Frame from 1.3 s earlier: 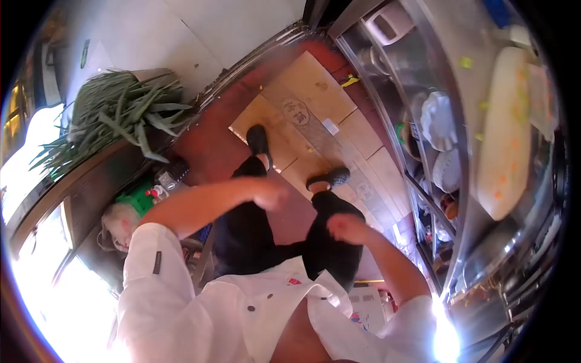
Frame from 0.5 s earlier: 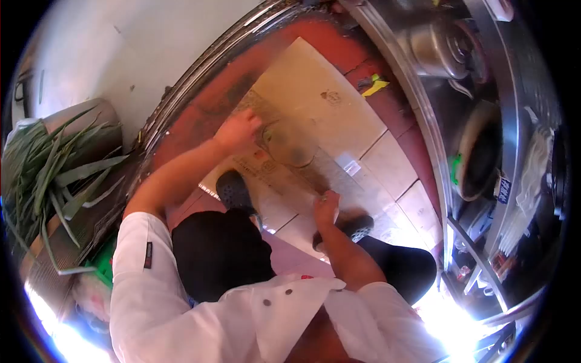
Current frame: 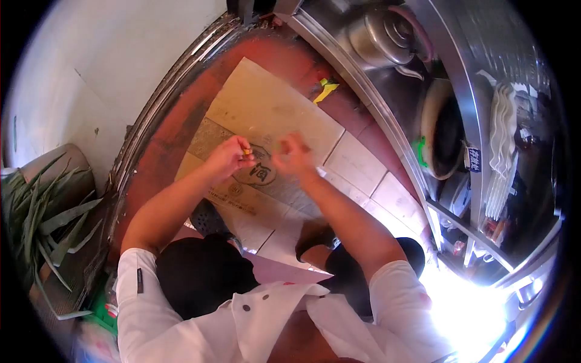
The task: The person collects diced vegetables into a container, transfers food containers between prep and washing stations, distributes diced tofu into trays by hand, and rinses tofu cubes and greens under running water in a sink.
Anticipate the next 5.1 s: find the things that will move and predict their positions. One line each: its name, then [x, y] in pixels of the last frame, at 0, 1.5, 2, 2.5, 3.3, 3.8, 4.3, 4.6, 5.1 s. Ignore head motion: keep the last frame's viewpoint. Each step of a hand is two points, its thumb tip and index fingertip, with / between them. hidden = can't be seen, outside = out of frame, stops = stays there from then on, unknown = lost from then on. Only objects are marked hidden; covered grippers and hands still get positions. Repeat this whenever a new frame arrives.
left hand: [243, 149]/[245, 148] [187, 161]/[205, 172] unknown
right hand: [277, 155]/[280, 141] [192, 242]/[176, 222] unknown

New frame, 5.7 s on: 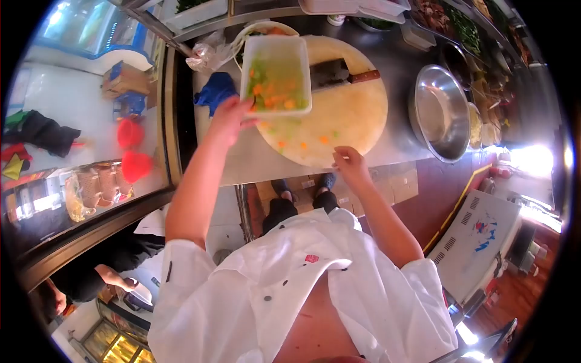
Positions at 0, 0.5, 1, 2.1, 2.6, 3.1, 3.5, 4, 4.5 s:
white rectangular container of diced green and orange vegetables: [276, 77] [240, 142] [235, 141] stops
handful of loose diced green and orange vegetables: [290, 132] [290, 132] [290, 132] [290, 128] [294, 126] [299, 125] [274, 122] [291, 128] hidden
left hand: [249, 98]/[251, 102] [216, 180]/[221, 179] [226, 175]/[223, 178] [271, 122]/[268, 107] [284, 135]/[290, 113] [293, 131]/[296, 120] [269, 129]/[267, 118] [251, 130]/[253, 121] [243, 127]/[245, 117]
right hand: [336, 154]/[337, 151] [323, 159]/[325, 153] [326, 151]/[341, 129] [304, 151]/[310, 126] [297, 145]/[304, 120] [297, 132]/[298, 118] [272, 128]/[270, 118] [292, 130]/[290, 118] [294, 134]/[291, 125]

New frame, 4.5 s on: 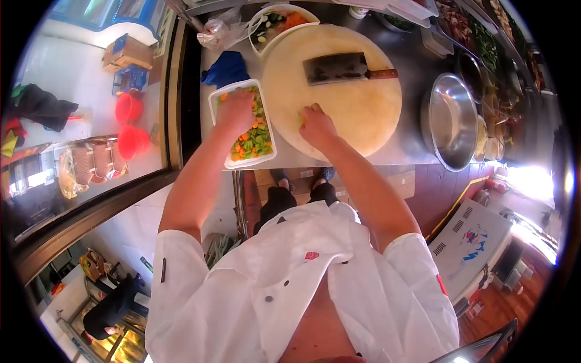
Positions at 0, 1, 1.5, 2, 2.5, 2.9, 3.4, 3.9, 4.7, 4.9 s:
left hand: [254, 111]/[256, 101] [304, 124]/[306, 117] [305, 122]/[307, 117] [307, 125]/[309, 121] [313, 130]/[315, 125] [233, 116]/[228, 110] [242, 165]/[246, 166] [247, 219]/[247, 217] [174, 269]/[179, 270] [140, 277]/[148, 278]
right hand: [306, 124]/[304, 115] [311, 122]/[310, 112] [309, 122]/[312, 117] [312, 123]/[316, 119] [327, 122]/[330, 115] [280, 119]/[281, 110] [280, 148]/[277, 138] [333, 196]/[332, 193] [178, 233]/[181, 232] [174, 208]/[176, 207]

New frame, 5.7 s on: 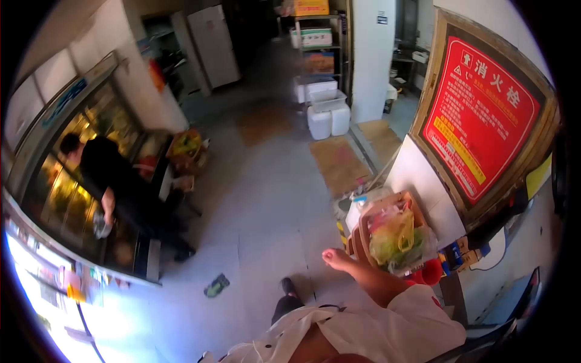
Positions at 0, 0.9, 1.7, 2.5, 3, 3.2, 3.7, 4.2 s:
left hand: [252, 329]/[248, 331] [286, 155]/[281, 158] [363, 88]/[360, 89] [421, 70]/[421, 71] [431, 66]/[431, 66] [436, 70]/[435, 71] [434, 73]/[432, 73] [443, 81]/[443, 82]
right hand: [324, 259]/[325, 258] [348, 115]/[347, 118] [406, 114]/[404, 116] [436, 113]/[435, 113] [448, 78]/[447, 80] [446, 77]/[446, 79] [440, 90]/[439, 90] [442, 85]/[442, 86]

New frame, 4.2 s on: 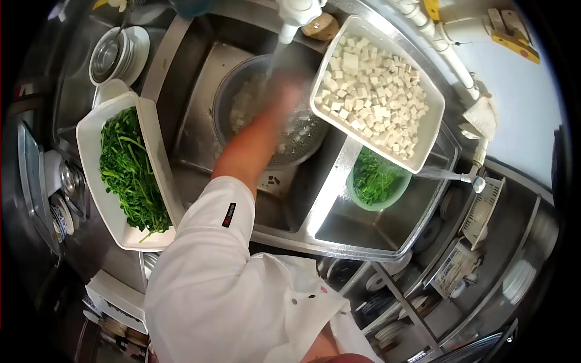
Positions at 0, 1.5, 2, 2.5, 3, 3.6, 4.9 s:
left hand: [301, 80]/[302, 78] [275, 150]/[272, 150] [276, 82]/[275, 82] [311, 147]/[308, 142] [250, 142]/[246, 138] [293, 204]/[293, 190] [146, 292]/[148, 286]
right hand: [329, 287]/[327, 289] [332, 281]/[329, 281] [328, 290]/[325, 291] [320, 293]/[316, 293] [324, 289]/[321, 288] [321, 287]/[318, 285] [182, 256]/[187, 244]

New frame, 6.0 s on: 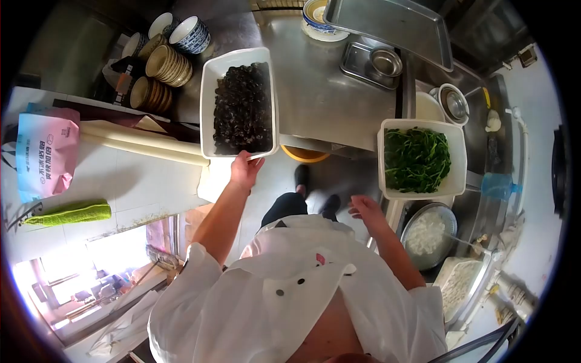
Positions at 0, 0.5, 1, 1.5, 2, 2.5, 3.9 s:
white rectangular tub of black fungus: [240, 105] [221, 103] [228, 105] [194, 217] [145, 295] [133, 303] [88, 280]
left hand: [249, 152]/[251, 152] [190, 134]/[199, 132] [185, 133]/[195, 128] [188, 245]/[192, 238] [160, 317]/[158, 309] [143, 318]/[141, 312] [98, 292]/[97, 289]
right hand: [355, 199]/[351, 199] [301, 120]/[300, 128] [271, 69]/[266, 76] [199, 162]/[199, 171] [139, 254]/[142, 259] [125, 275]/[130, 275] [82, 266]/[83, 267]

